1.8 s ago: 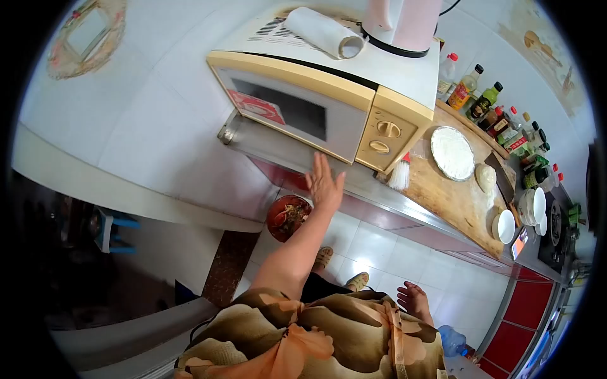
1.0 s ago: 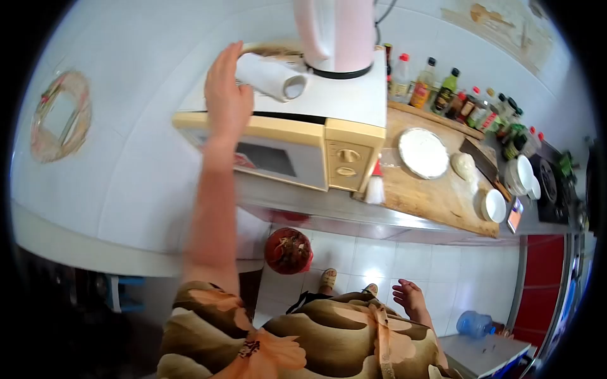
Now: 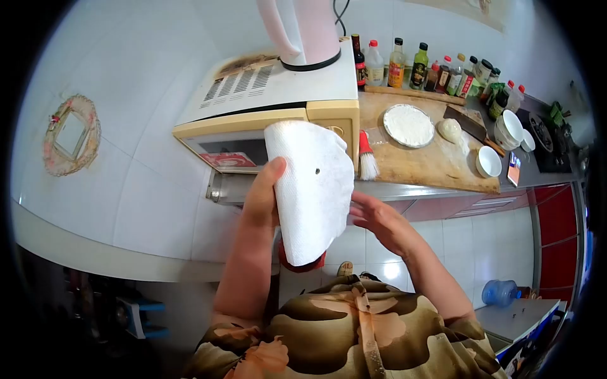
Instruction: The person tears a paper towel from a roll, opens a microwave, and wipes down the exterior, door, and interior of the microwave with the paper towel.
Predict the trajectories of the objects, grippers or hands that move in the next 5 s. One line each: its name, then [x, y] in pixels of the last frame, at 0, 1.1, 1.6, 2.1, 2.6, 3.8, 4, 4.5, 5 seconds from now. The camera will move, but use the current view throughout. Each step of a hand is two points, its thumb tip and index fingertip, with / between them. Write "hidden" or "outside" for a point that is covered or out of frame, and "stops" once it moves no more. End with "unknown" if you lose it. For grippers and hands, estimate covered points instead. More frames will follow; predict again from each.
white paper towel roll: [294, 192] [268, 265] [215, 252] [199, 91] [252, 66] [233, 86] stops
white paper towel sheet: [330, 185] [303, 240] [342, 230] [329, 239] [350, 227] [257, 166] [262, 174] [265, 172] [233, 166]
left hand: [283, 157]/[305, 150] [241, 245]/[270, 234] [185, 237]/[207, 229] [166, 78]/[184, 76] [233, 46]/[236, 56] [211, 117]/[214, 111] [211, 120]/[213, 114] stops
right hand: [376, 206]/[349, 195] [324, 215]/[303, 208] [352, 198]/[349, 203] [345, 216]/[337, 215] [367, 202]/[359, 205] [259, 167]/[255, 160] [266, 166]/[270, 158] [280, 159]/[282, 158] [233, 171]/[231, 168]

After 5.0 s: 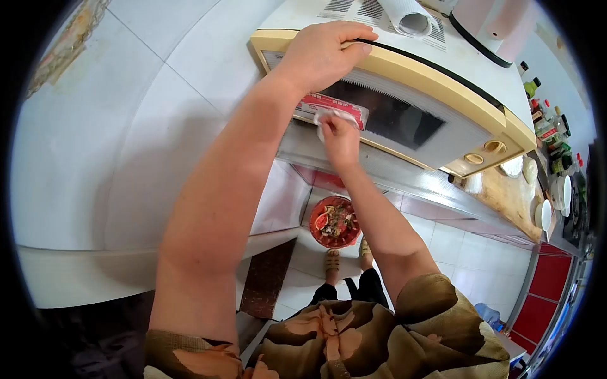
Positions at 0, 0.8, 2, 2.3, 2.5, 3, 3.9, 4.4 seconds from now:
white paper towel sheet: [327, 119] [396, 169] [369, 201] [355, 228] [389, 263] [392, 252] [390, 155] [324, 163]
yellow-framed microwave door: [382, 108] [382, 108] [381, 112] [382, 124] [359, 148] [273, 174] [241, 165] [242, 166]
left hand: [365, 48]/[371, 39] [371, 48]/[371, 36] [385, 54]/[376, 36] [388, 81]/[389, 49] [366, 94]/[370, 81] [297, 262]/[262, 167] [185, 286]/[178, 258] [196, 285]/[177, 261]
right hand: [325, 125]/[325, 120] [401, 170]/[402, 166] [374, 188]/[373, 187] [363, 236]/[364, 232] [398, 257]/[398, 256] [398, 245]/[397, 243] [389, 158]/[388, 155] [321, 166]/[316, 163]

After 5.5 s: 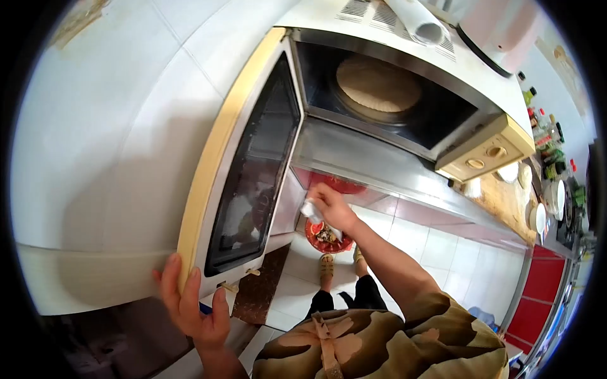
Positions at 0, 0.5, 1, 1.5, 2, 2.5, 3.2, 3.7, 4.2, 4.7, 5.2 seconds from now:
white paper towel sheet: [314, 213] [358, 189] [313, 87] [379, 151] [397, 167] [333, 145] [405, 185] [346, 258] [447, 305] [468, 364] [471, 368]
yellow-framed microwave door: [249, 163] [254, 163] [236, 160] [232, 168] [237, 172] [250, 166] [258, 172] [282, 191] [412, 308] hidden hidden
left hand: [215, 292]/[194, 270] [215, 291]/[194, 270] [220, 291]/[195, 272] [223, 288]/[202, 275] [220, 293]/[199, 276] [219, 291]/[196, 274] [217, 293]/[197, 276] [203, 305]/[187, 285] [398, 335]/[420, 298] [477, 349]/[479, 345] [483, 358]/[484, 354]
right hand: [312, 198]/[310, 198] [363, 173]/[364, 172] [316, 84]/[315, 81] [379, 152]/[380, 149] [402, 174]/[404, 161] [313, 148]/[308, 138] [392, 194]/[390, 184] [358, 244]/[354, 238] [461, 301]/[456, 294] [483, 363]/[484, 354] [470, 376]/[472, 371]

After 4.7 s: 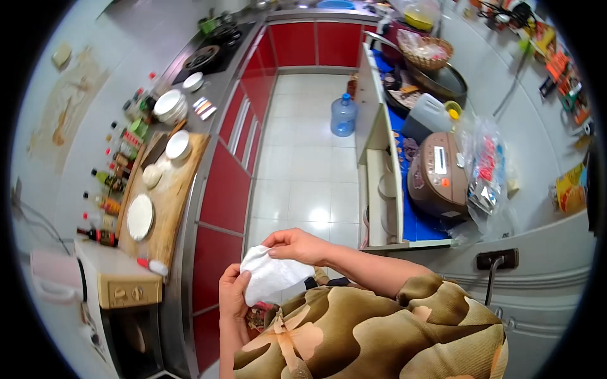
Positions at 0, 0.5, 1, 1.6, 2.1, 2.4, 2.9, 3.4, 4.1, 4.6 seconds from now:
white paper towel sheet: [272, 273] [296, 239] [288, 218] [338, 195] [403, 119] [460, 111] [486, 138] [492, 146] [491, 145] [494, 150]
clear plastic bag with red print: [485, 163] [485, 163] [485, 163] [485, 157] [514, 145] [506, 151] [507, 156] stops
blue and silver wet wipes pack: [484, 192] [484, 192] [484, 192] [484, 192] [484, 192] [484, 192] [476, 189] [474, 191] [469, 196] [467, 201]
left hand: [248, 273]/[247, 268] [280, 229]/[279, 227] [283, 209]/[287, 205] [339, 179]/[343, 178] [413, 104]/[418, 97] [462, 101]/[474, 102] [484, 150]/[493, 145] [496, 157]/[494, 155] stops
right hand: [268, 252]/[260, 250] [321, 221]/[318, 217] [452, 176]/[470, 166] [512, 152]/[512, 154] [528, 156]/[528, 159] [515, 169]/[518, 165] [493, 173]/[495, 167] [502, 160]/[504, 161] [494, 171]/[495, 170] [494, 171]/[493, 174]

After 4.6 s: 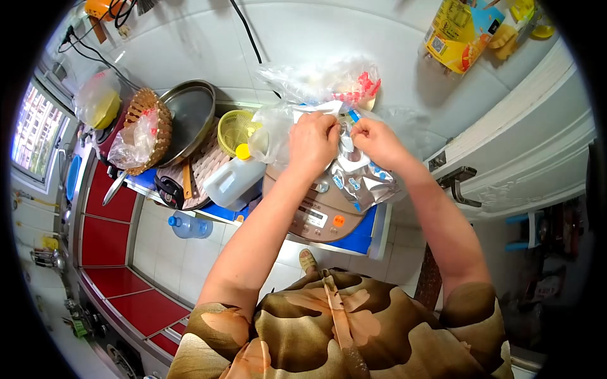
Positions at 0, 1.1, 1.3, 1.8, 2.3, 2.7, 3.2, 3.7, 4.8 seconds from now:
white paper towel sheet: [316, 110] [309, 107] [308, 106] [304, 103] [318, 120] [319, 142] [320, 156] [320, 156] hidden
blue and silver wet wipes pack: [353, 167] [342, 167] [347, 162] [349, 157] [352, 154] [320, 125] [320, 125] [320, 125] hidden
white wet wipe: hidden hidden hidden [387, 103] [399, 137] [427, 164] [386, 207] outside outside
left hand: [337, 129]/[334, 128] [334, 125]/[331, 123] [328, 123]/[326, 122] [331, 123]/[329, 120] [349, 155]/[347, 134] [308, 159]/[294, 125] [322, 214]/[279, 189] outside outside
right hand: [353, 141]/[354, 140] [347, 137]/[346, 136] [348, 129]/[349, 128] [422, 94]/[411, 88] [419, 110]/[405, 99] [445, 130]/[433, 124] [398, 173]/[392, 176] [283, 373]/[275, 377] outside

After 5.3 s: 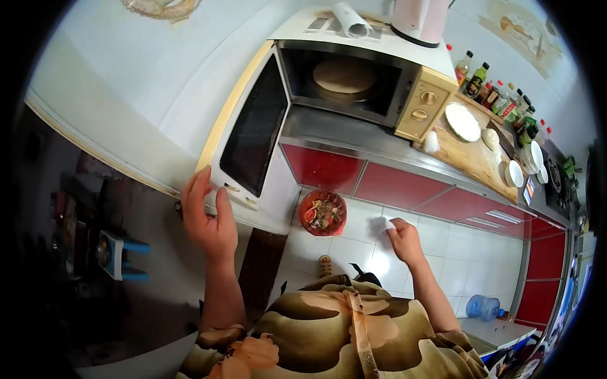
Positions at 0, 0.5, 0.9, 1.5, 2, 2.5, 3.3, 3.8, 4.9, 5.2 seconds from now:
white wet wipe: [388, 226] [331, 155] [253, 136] [264, 86] [240, 165] [258, 143] [275, 115] [281, 108] [255, 136] [279, 75]
left hand: [219, 189]/[207, 170] [221, 149]/[215, 127] [224, 139]/[220, 117] [218, 142]/[216, 119] stops
right hand: [387, 227]/[388, 224] [349, 149]/[335, 146] [258, 130]/[254, 130] [264, 87]/[266, 87] [241, 163]/[245, 164] [254, 162]/[260, 138] [265, 122]/[273, 116] [273, 114]/[281, 108] [247, 161]/[255, 136] [269, 85]/[279, 73]

